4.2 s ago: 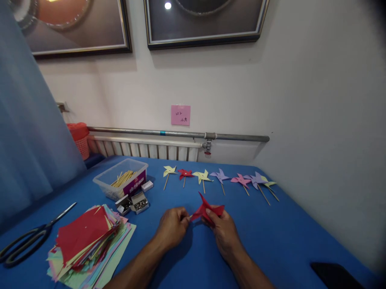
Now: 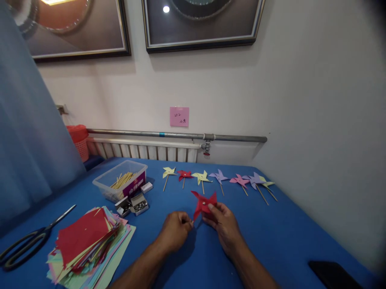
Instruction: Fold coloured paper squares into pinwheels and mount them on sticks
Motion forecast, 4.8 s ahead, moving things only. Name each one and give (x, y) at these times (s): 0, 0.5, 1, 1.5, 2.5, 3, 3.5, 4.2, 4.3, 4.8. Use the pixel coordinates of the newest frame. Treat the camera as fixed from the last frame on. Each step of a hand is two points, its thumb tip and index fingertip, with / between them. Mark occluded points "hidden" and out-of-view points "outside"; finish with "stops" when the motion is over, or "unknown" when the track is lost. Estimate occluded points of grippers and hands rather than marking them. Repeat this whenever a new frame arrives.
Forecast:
red paper pinwheel on a stick: (204, 204) (179, 187) (179, 186) (226, 170) (233, 175) stops
red paper square: (82, 233) (82, 233) (82, 233) (82, 233) (82, 233) (82, 233) (82, 233) (82, 233) (83, 232) (73, 228)
left hand: (192, 223)/(190, 227) (188, 205)/(182, 211) (189, 206)/(183, 212) (195, 212)/(190, 216) (198, 219)/(193, 223) (185, 213)/(187, 216) (126, 222)/(131, 220) (61, 232)/(58, 242) (57, 229)/(57, 235) (53, 219)/(56, 225)
right hand: (207, 202)/(210, 203) (186, 231)/(185, 235) (190, 230)/(187, 234) (234, 200)/(231, 204) (238, 193)/(238, 197) (183, 223)/(185, 237) (177, 227)/(183, 242) stops

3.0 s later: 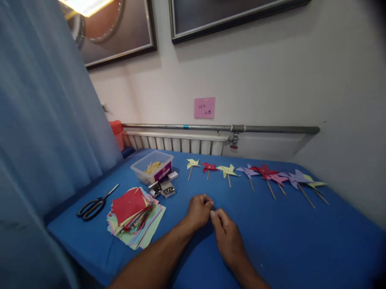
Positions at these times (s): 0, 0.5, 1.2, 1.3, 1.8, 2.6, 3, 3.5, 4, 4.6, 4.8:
red paper square: (128, 205) (128, 205) (128, 205) (130, 204) (123, 200) (193, 197) (219, 202) (215, 194) (222, 205) (227, 208) (228, 208)
left hand: (211, 203)/(213, 206) (161, 201)/(164, 201) (115, 202)/(114, 209) (112, 199)/(112, 204) (110, 192)/(111, 196) (184, 182)/(177, 188) (210, 185)/(204, 191) (214, 189)/(206, 192) (218, 196)/(210, 196) (213, 202)/(220, 205) (214, 204)/(222, 207)
right hand: (211, 211)/(212, 224) (205, 213)/(211, 227) (203, 213)/(211, 227) (203, 213)/(211, 227) (203, 213)/(210, 226) (220, 202)/(208, 208) (227, 199)/(218, 198) (228, 196)/(227, 198) (226, 200)/(218, 198) (226, 199)/(222, 203) (228, 199)/(223, 204)

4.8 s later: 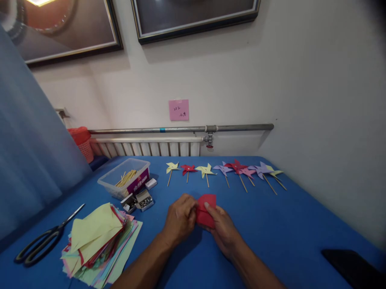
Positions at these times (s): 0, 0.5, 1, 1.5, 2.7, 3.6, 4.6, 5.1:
red paper square: (205, 210) (207, 210) (201, 209) (204, 215) (201, 219) stops
left hand: (192, 208)/(200, 210) (195, 212)/(202, 212) (200, 206)/(193, 208) (201, 211)/(196, 213) (199, 214)/(196, 213) (194, 211)/(193, 211) (195, 211)/(193, 211) (199, 202)/(192, 210)
right hand: (204, 201)/(201, 207) (201, 204)/(200, 202) (198, 206)/(196, 205) (204, 201)/(209, 204) (200, 203)/(203, 203) (198, 205)/(196, 204) (197, 206)/(195, 208) (198, 204)/(197, 208)

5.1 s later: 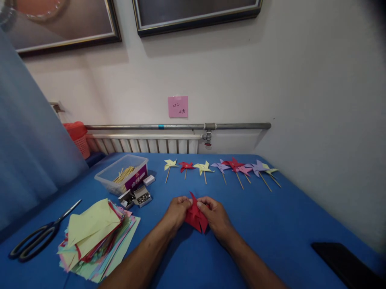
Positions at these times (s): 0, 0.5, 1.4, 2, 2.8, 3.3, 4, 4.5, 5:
left hand: (197, 198)/(190, 205) (201, 205)/(191, 210) (199, 201)/(190, 205) (198, 198)/(190, 205) (197, 200)/(193, 204) (194, 199)/(189, 208) (197, 201)/(188, 207) (199, 201)/(191, 205) (200, 203)/(188, 205)
right hand: (195, 200)/(194, 204) (197, 200)/(196, 202) (203, 194)/(201, 198) (198, 200)/(196, 201) (198, 199)/(195, 203) (197, 199)/(194, 206) unknown

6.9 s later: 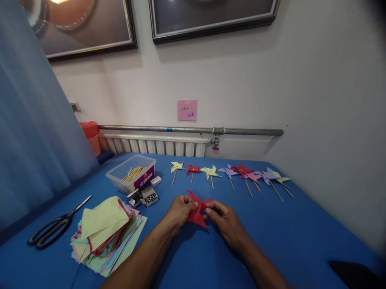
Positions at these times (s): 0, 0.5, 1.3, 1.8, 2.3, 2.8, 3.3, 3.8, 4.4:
red paper square: (198, 210) (202, 213) (203, 215) (195, 204) (194, 203) (197, 200) (200, 202) (203, 203) (208, 202)
left hand: (202, 204)/(192, 204) (205, 206)/(195, 207) (207, 210)/(198, 208) (199, 199)/(191, 201) (195, 196)/(185, 200) (199, 198)/(191, 201) (203, 203)/(196, 205) (206, 205)/(202, 205) (205, 205)/(202, 205)
right hand: (205, 208)/(202, 212) (203, 208)/(205, 211) (204, 212)/(204, 201) (202, 213)/(201, 198) (199, 213)/(196, 200) (201, 208)/(199, 210) (201, 208)/(200, 215) (204, 205)/(206, 211) (208, 201)/(212, 200)

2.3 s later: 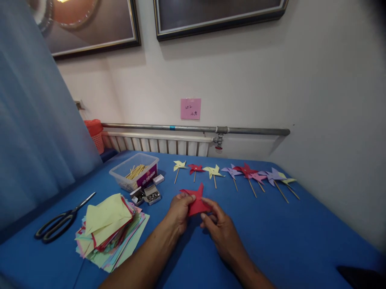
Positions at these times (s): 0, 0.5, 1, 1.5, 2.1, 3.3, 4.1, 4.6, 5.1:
red paper square: (197, 202) (200, 199) (203, 201) (206, 202) (211, 202) (213, 203) (209, 205) stops
left hand: (198, 195)/(188, 199) (202, 197)/(194, 200) (207, 202)/(199, 204) (209, 205)/(205, 205) (208, 204)/(205, 204) (199, 204)/(200, 212) (209, 203)/(202, 206) (208, 207)/(201, 207) (208, 207)/(201, 207)
right hand: (202, 212)/(198, 199) (204, 207)/(201, 209) (204, 208)/(203, 214) (207, 204)/(209, 210) (212, 201)/(215, 200) (214, 200)/(214, 200) (207, 204)/(209, 203) (206, 205)/(207, 205) (205, 206)/(206, 206)

